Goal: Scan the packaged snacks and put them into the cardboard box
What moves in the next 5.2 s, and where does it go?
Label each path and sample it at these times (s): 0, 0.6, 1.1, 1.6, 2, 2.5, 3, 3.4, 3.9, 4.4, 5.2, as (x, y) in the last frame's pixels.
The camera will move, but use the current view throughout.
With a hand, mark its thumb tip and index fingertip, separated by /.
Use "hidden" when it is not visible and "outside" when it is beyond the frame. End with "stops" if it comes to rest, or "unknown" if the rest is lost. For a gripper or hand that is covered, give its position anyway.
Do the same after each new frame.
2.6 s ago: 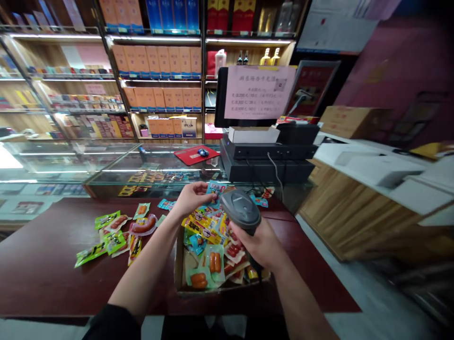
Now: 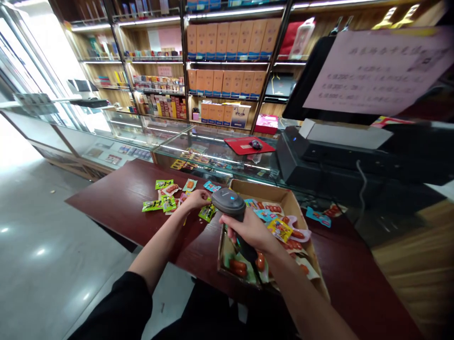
gray barcode scanner: (230, 205) (234, 207) (245, 206) (272, 215) (296, 222) (239, 199) (239, 198) (239, 204) (272, 207) (299, 227) (333, 239)
green sausage packet: (207, 212) (210, 183) (220, 182) (293, 230) stops
green sausage packet: (213, 204) (213, 204) (213, 204) (213, 204) (213, 204) (213, 204) (210, 195) (207, 186) (244, 188) (265, 190) (268, 233)
left hand: (209, 202)/(206, 200) (204, 185)/(204, 180) (213, 183)/(213, 179) (277, 197)/(272, 194) (239, 184)/(236, 181) (216, 204)/(215, 197) unknown
right hand: (221, 218)/(223, 223) (225, 220)/(226, 221) (234, 217)/(237, 222) unknown

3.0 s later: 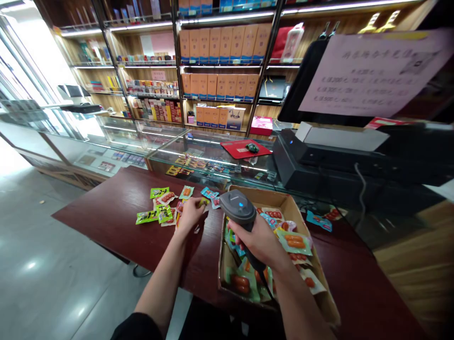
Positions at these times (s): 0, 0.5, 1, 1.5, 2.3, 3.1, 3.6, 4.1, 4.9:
gray barcode scanner: (238, 210) (238, 217) (274, 220) (302, 239) (340, 253) (444, 272) (434, 272) (310, 240) (304, 238)
green sausage packet: (207, 206) (204, 197) (242, 197) (263, 198) (269, 244) stops
blue snack packet: (319, 221) (319, 221) (319, 221) (319, 221) (319, 221) (327, 224) (329, 222) (268, 197) (263, 203)
right hand: (229, 222)/(233, 225) (229, 232)/(232, 232) (262, 233)/(265, 232) (290, 251)/(291, 254) (326, 264)/(321, 255) (433, 280)/(423, 273) (420, 284)/(409, 268) (297, 257)/(291, 239) (292, 256)/(286, 240)

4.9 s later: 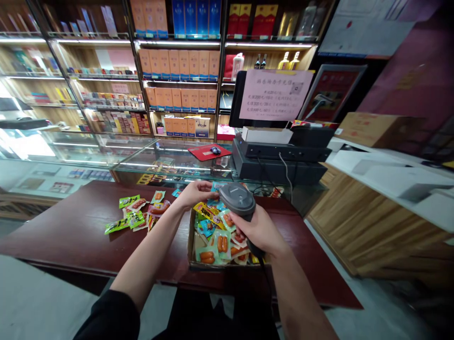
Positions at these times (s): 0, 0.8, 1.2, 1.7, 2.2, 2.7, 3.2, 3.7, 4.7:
gray barcode scanner: (237, 201) (302, 211) (327, 217) (331, 218) (315, 212) (251, 220) (252, 239) (256, 250) (250, 246)
blue snack packet: (219, 189) (225, 218) (225, 218) (225, 218) (225, 218) hidden hidden hidden hidden
small yellow and orange snack packet: (275, 193) (275, 193) (275, 190) (273, 186) (272, 181) (216, 213) (221, 214) (222, 212) hidden
left hand: (219, 196)/(218, 191) (283, 197)/(279, 194) (294, 194)/(295, 193) (289, 192)/(284, 195) (267, 187)/(268, 190) (223, 213)/(220, 209) (223, 225)/(222, 212) (224, 224)/(223, 208) (222, 206)/(219, 195)
right hand: (230, 214)/(229, 207) (294, 218)/(294, 221) (319, 223)/(317, 227) (324, 223)/(322, 228) (306, 220)/(304, 222) (244, 232)/(244, 227) (244, 253)/(247, 254) (247, 266)/(249, 266) (237, 259)/(242, 259)

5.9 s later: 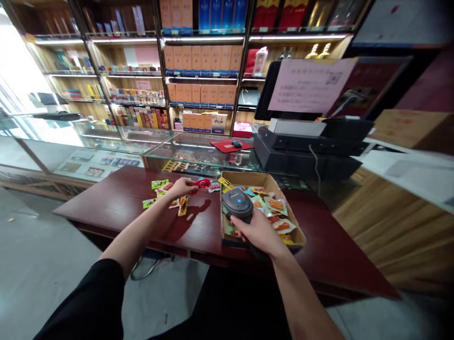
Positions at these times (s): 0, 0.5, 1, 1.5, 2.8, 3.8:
gray barcode scanner: (238, 205) (300, 217) (307, 229) (314, 231) (224, 201) (302, 204)
red curved sausage packet: (201, 183) (255, 182) (281, 193) (277, 193) (249, 204) (249, 204)
long yellow snack packet: (183, 205) (183, 205) (183, 205) (183, 205) (183, 205) (267, 182)
left hand: (199, 189)/(199, 187) (249, 184)/(246, 181) (278, 197)/(272, 193) (275, 195)/(269, 192) (186, 198)/(183, 194) (274, 186)/(263, 181)
right hand: (231, 217)/(235, 218) (289, 230)/(290, 231) (300, 242)/(300, 243) (303, 244)/(303, 245) (221, 215)/(222, 213) (298, 218)/(295, 215)

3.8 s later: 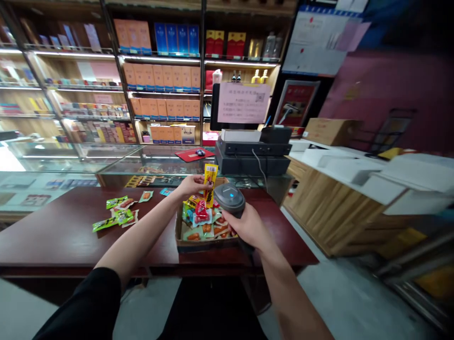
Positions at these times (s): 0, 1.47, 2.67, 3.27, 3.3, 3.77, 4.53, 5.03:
gray barcode scanner: (229, 199) hidden (198, 172) (234, 192) (236, 193) (234, 196) (230, 195) (189, 177)
long yellow snack packet: (210, 184) (206, 212) stops
blue snack packet: (167, 192) hidden (169, 188) (208, 179) (210, 180) (210, 181) hidden hidden
left hand: (214, 187)/(209, 184) (199, 185)/(197, 183) (168, 188)/(165, 187) (206, 181)/(200, 180) (207, 182)/(202, 180) (207, 183)/(202, 181) (200, 178)/(198, 177) (173, 191)/(173, 186)

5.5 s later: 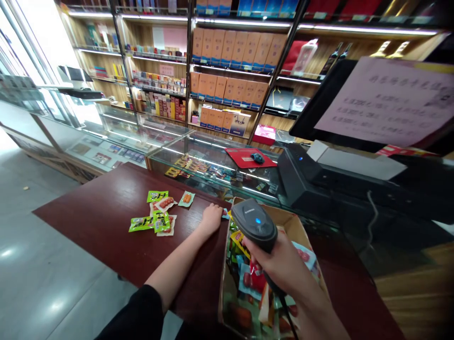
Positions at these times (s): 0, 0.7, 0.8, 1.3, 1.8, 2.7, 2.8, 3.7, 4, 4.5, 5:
gray barcode scanner: (254, 225) (373, 293) (401, 313) (391, 332) (379, 323) (258, 248) (249, 244) (240, 238) (247, 238) (247, 227) (225, 229)
blue snack packet: (225, 214) (293, 217) (310, 225) (315, 244) (305, 240) (303, 258) stops
green sausage packet: (187, 199) (187, 199) (187, 199) (187, 199) (187, 199) (191, 198) (191, 198) (196, 199) (211, 205) (209, 211) hidden
left hand: (222, 215)/(224, 216) (301, 225)/(287, 212) (324, 239)/(312, 219) (342, 263)/(321, 238) (331, 256)/(310, 239) (202, 202)/(199, 195) (196, 203)/(194, 195) (195, 203)/(196, 195) (213, 211)/(212, 203) (216, 218)/(217, 206) unknown
right hand: (245, 238)/(243, 234) (357, 306)/(343, 288) (384, 326)/(364, 304) outside/(365, 324) outside/(356, 319) (251, 268)/(248, 258) (242, 263)/(239, 253) (231, 262)/(237, 263) (239, 261)/(245, 265) (242, 245)/(246, 250) (221, 251)/(227, 250)

